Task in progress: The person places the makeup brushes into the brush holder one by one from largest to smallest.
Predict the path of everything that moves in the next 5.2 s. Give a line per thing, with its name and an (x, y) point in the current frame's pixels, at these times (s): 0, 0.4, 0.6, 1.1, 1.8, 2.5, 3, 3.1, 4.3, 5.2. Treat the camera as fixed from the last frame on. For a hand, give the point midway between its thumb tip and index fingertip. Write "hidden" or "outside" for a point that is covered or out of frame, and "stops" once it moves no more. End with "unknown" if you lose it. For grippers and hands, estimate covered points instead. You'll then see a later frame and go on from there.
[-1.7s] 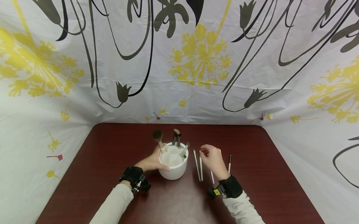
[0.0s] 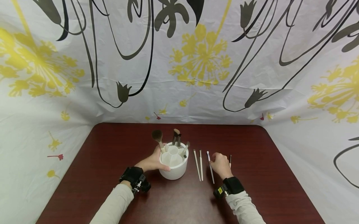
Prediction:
lavender-white makeup brush with white bristles: (211, 167) (211, 167) (211, 167) (211, 167) (211, 167) (210, 164) (208, 158) (207, 157) (202, 150) (198, 148)
right hand: (214, 160) (214, 163) (214, 165) (213, 168) (215, 168) (213, 165) (210, 158) (209, 157) (205, 151) (201, 149)

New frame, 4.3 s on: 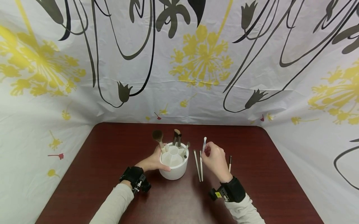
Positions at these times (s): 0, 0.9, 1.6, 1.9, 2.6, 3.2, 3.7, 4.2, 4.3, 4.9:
lavender-white makeup brush with white bristles: (204, 149) (200, 148) (197, 148) (197, 148) (193, 151) (175, 142) stops
right hand: (206, 152) (202, 149) (198, 149) (197, 150) (193, 153) (196, 154) (203, 156) (204, 158) (205, 159) (206, 164)

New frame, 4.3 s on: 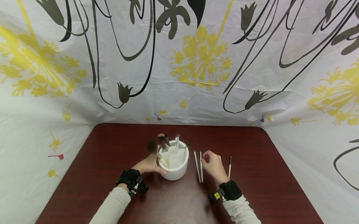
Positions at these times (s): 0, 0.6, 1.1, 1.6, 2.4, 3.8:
thin white makeup brush with dark tip: (201, 167) (201, 167) (201, 167) (200, 166) (201, 166) (198, 156)
right hand: (205, 160) (206, 165) (204, 166) (204, 166) (206, 168) (204, 159)

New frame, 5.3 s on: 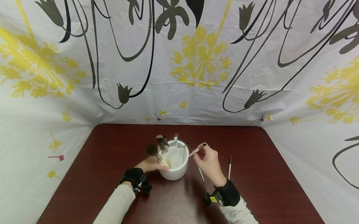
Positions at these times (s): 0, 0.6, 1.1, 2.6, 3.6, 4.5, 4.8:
thin white makeup brush with dark tip: (196, 151) (196, 151) (193, 153) (185, 160) stops
thin white makeup brush with small brown tip: (200, 172) (200, 172) (200, 172) (200, 172) (200, 172) (200, 172) (199, 164)
right hand: (197, 153) (195, 154) (193, 156) (193, 157) (200, 160) (202, 165) (201, 167)

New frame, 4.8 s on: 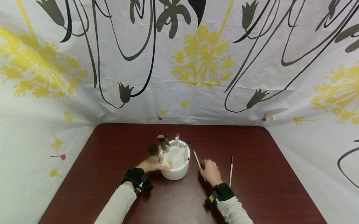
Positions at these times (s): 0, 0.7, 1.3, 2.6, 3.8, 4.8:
thin white makeup brush with small brown tip: (200, 166) (199, 165) (200, 165) (198, 159) (199, 154) (198, 152)
right hand: (203, 167) (202, 168) (203, 169) (203, 165) (200, 160) (197, 154)

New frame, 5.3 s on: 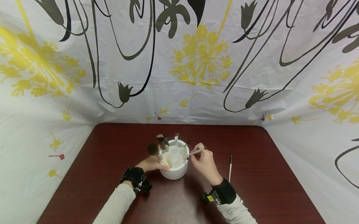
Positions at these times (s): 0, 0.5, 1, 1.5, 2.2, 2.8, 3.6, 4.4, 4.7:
thin white makeup brush with small brown tip: (196, 152) (195, 152) (193, 153) (186, 158) stops
right hand: (195, 154) (193, 155) (192, 156) (192, 156) (204, 156) (221, 157) (230, 167) (233, 171) (234, 171)

